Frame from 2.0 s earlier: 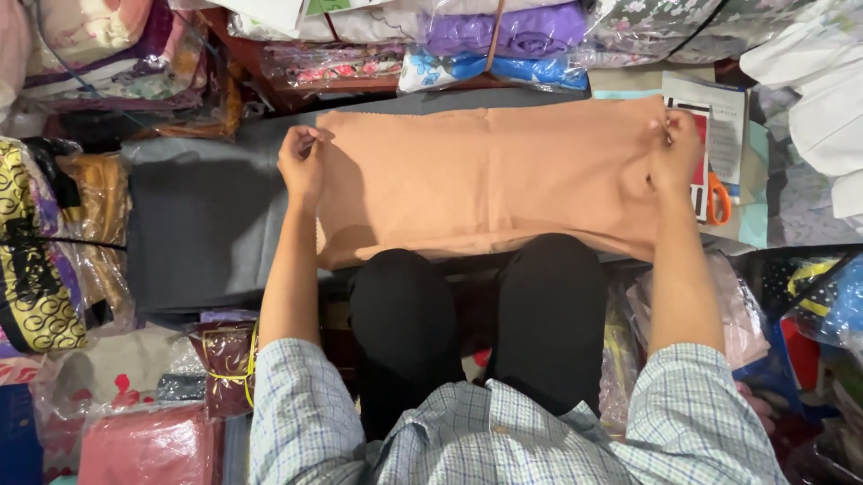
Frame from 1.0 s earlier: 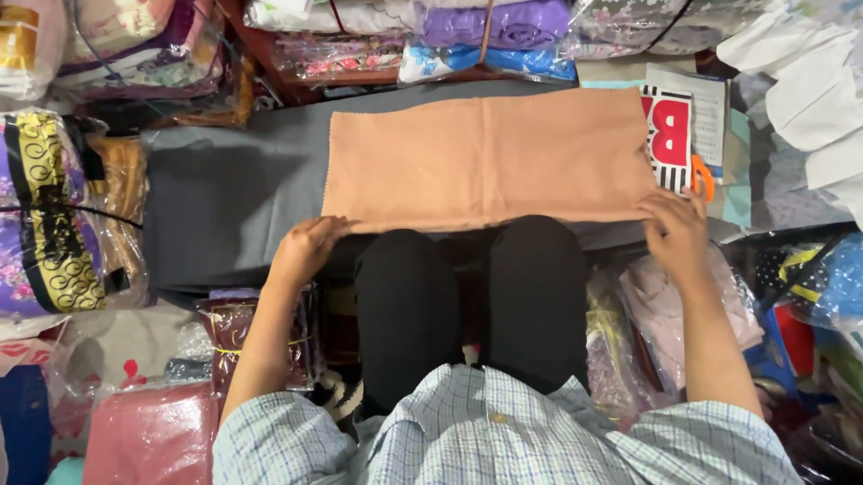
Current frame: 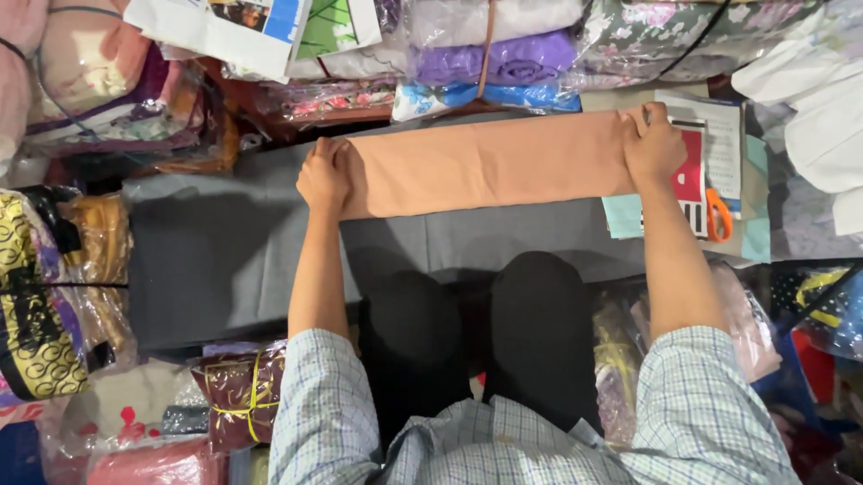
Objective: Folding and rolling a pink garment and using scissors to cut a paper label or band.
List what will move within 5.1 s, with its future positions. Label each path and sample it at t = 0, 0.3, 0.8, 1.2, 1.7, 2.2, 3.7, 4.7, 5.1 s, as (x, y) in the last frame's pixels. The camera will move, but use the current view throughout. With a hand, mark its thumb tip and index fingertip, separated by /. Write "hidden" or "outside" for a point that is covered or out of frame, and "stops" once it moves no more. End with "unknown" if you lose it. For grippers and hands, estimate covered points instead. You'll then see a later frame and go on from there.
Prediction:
peach-pink cloth: (485, 163) (483, 176) (482, 173) (482, 174) (490, 151) (505, 185) (498, 175) (528, 180) (528, 182)
left hand: (345, 147)/(340, 148) (327, 153)/(319, 154) (336, 156)/(324, 156) (352, 247)/(351, 210) (323, 186)/(322, 179) (341, 182)/(328, 169) (344, 193)/(332, 189) (405, 203)/(402, 171) (420, 198)/(425, 168)
right hand: (626, 117)/(644, 114) (646, 122)/(660, 119) (628, 126)/(645, 122) (626, 212)/(615, 173) (659, 133)/(660, 113) (654, 138)/(668, 125) (364, 229)/(365, 210) (424, 209)/(420, 186) (468, 220)/(455, 215)

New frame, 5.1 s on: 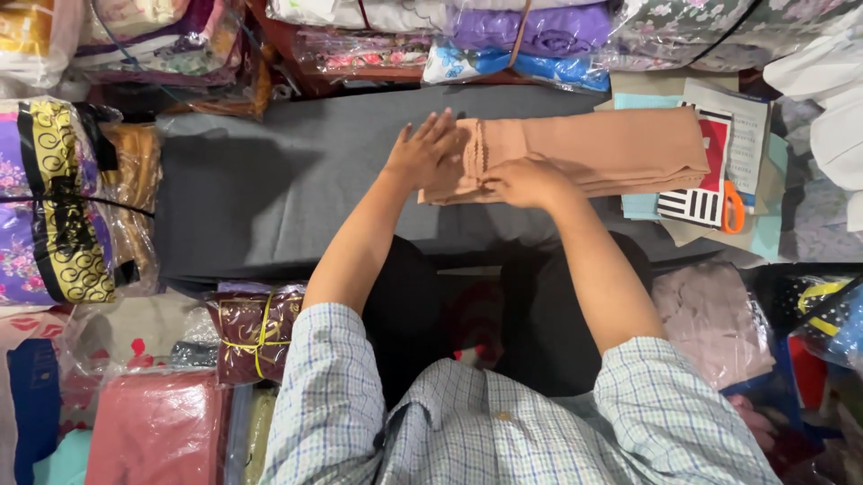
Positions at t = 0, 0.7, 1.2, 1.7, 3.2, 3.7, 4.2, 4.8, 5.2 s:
peach-pink cloth: (564, 151) (554, 140) (539, 137) (391, 165) (367, 169) stops
left hand: (453, 159)/(461, 130) (437, 141)/(416, 139) (408, 127)/(398, 106) (277, 128)/(258, 98) (487, 223)/(467, 196) (465, 223)/(459, 212) (461, 224)/(456, 212) (455, 219)/(448, 220) (459, 219)/(456, 215)
right hand: (500, 184)/(485, 179) (667, 117)/(686, 104) (651, 117)/(668, 105) (508, 175)/(510, 132) (488, 161)/(468, 148) (480, 164)/(479, 158) (467, 163)/(474, 157) (468, 156)/(471, 153) (464, 162)/(466, 160)

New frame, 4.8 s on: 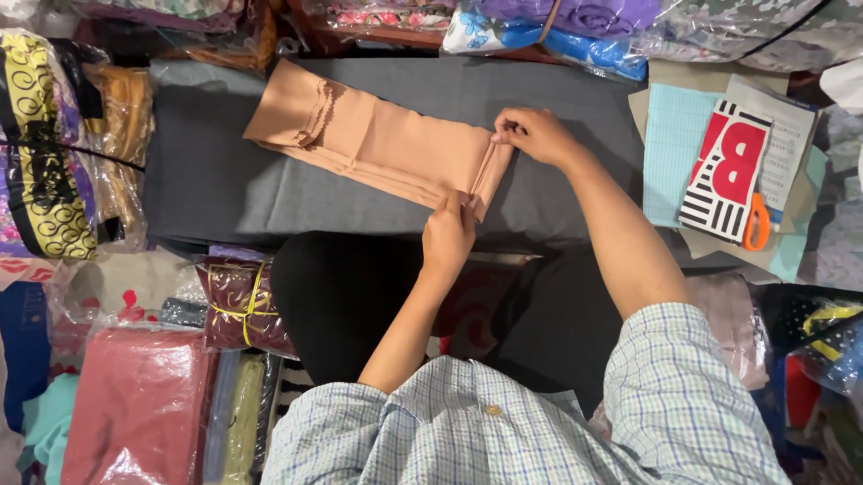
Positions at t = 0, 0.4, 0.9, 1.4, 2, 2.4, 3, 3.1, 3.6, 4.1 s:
peach-pink cloth: (383, 141) (383, 142) (372, 140) (367, 138) (365, 138) (363, 136) (359, 132) (358, 131) (359, 129) (349, 127)
left hand: (473, 205)/(466, 206) (478, 207)/(476, 202) (477, 206)/(463, 199) (452, 208)/(448, 189) (459, 203)/(455, 188) (466, 201)/(448, 193) (428, 192)/(421, 181) (427, 191)/(420, 181) (451, 200)/(428, 173) (423, 189)/(412, 179)
right hand: (495, 139)/(499, 136) (491, 145)/(493, 144) (499, 156)/(494, 145) (480, 149)/(484, 139) (471, 150)/(474, 143) (484, 153)/(471, 143) (454, 135)/(459, 125) (450, 134)/(456, 121) (458, 135)/(450, 130) (452, 133)/(437, 122)

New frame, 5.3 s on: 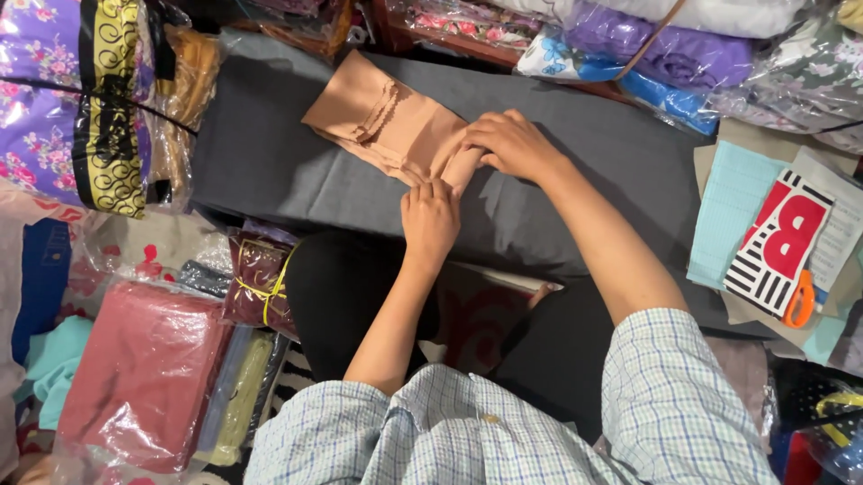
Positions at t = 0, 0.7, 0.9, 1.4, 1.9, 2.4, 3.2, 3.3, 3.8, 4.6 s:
peach-pink cloth: (394, 127) (380, 116) (382, 116) (381, 111) (380, 113) (369, 107) (366, 108) (361, 105) (357, 106) (355, 101)
left hand: (463, 194)/(443, 189) (421, 168)/(402, 154) (420, 165)/(399, 145) (421, 166)/(417, 151) (424, 174)/(411, 160) (399, 150)/(388, 150) (400, 163)/(390, 147) (397, 165)/(386, 142) (388, 160)/(375, 138) (358, 131)/(348, 128)
right hand: (485, 164)/(466, 148) (448, 135)/(444, 128) (442, 134)/(446, 126) (442, 134)/(431, 134) (446, 149)/(427, 132) (417, 135)/(415, 124) (422, 132)/(403, 120) (414, 125)/(402, 116) (409, 120)/(390, 108) (374, 101)/(374, 77)

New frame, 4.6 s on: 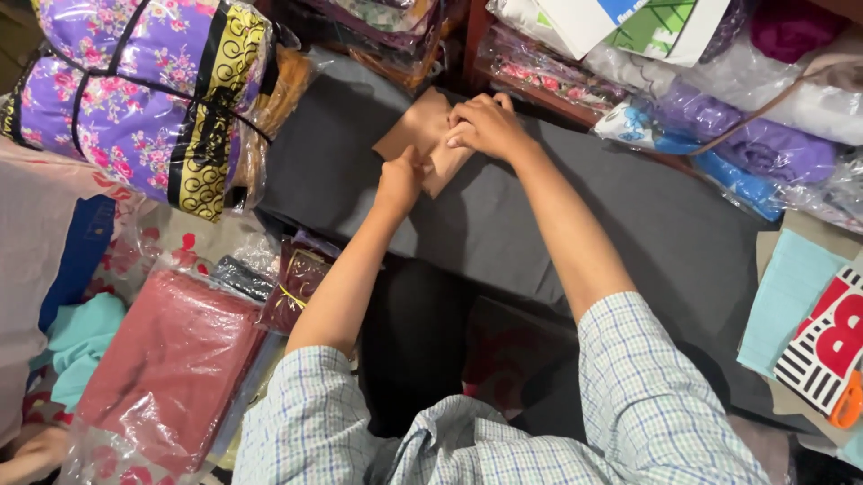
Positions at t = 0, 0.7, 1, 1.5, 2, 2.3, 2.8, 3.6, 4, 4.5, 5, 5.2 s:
peach-pink cloth: (431, 143) (430, 147) (412, 134) (400, 139) (411, 131) (413, 135) (505, 219) (832, 401) outside outside outside outside
left hand: (427, 170)/(418, 166) (463, 203)/(429, 169) (424, 166)/(404, 158) (397, 152)/(386, 132) (426, 157)/(398, 122) (418, 152)/(398, 129) (497, 224)/(485, 175) (692, 248)/(730, 247) (706, 282)/(750, 230) (678, 268)/(726, 223) (681, 255)/(729, 233) (690, 288)/(733, 257)
right hand: (450, 146)/(455, 124) (464, 174)/(445, 146) (435, 150)/(432, 119) (398, 125)/(407, 113) (420, 128)/(401, 112) (445, 138)/(406, 109) (526, 192)/(500, 160) (714, 291)/(744, 253) (753, 311)/(839, 305) (719, 318)/(818, 294) (732, 300)/(787, 278) (723, 307)/(826, 287)

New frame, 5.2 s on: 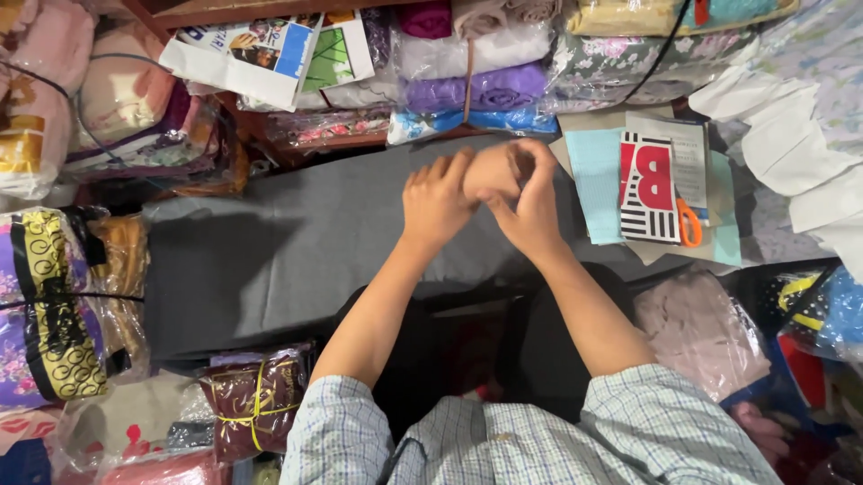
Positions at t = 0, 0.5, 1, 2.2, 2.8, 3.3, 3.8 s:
peach-pink cloth: (485, 175) (513, 184) (525, 188) (527, 187) (532, 184) (515, 194) (515, 194)
striped paper with red letter B: (649, 187) (649, 187) (649, 187) (649, 187) (658, 177) (606, 152) (526, 86)
orange-handled scissors: (688, 220) (688, 220) (688, 220) (688, 220) (688, 220) (688, 220) (671, 191)
left hand: (478, 192)/(474, 155) (490, 214)/(486, 167) (501, 217)/(504, 173) (500, 211)/(506, 167) (517, 206)/(521, 161) (565, 187)/(570, 170) (514, 132)/(511, 125)
right hand: (477, 190)/(521, 137) (514, 185)/(535, 149) (540, 203)/(537, 164) (539, 213)/(551, 153) (645, 192)/(696, 186) (641, 174)/(623, 174) (674, 216)/(688, 217)

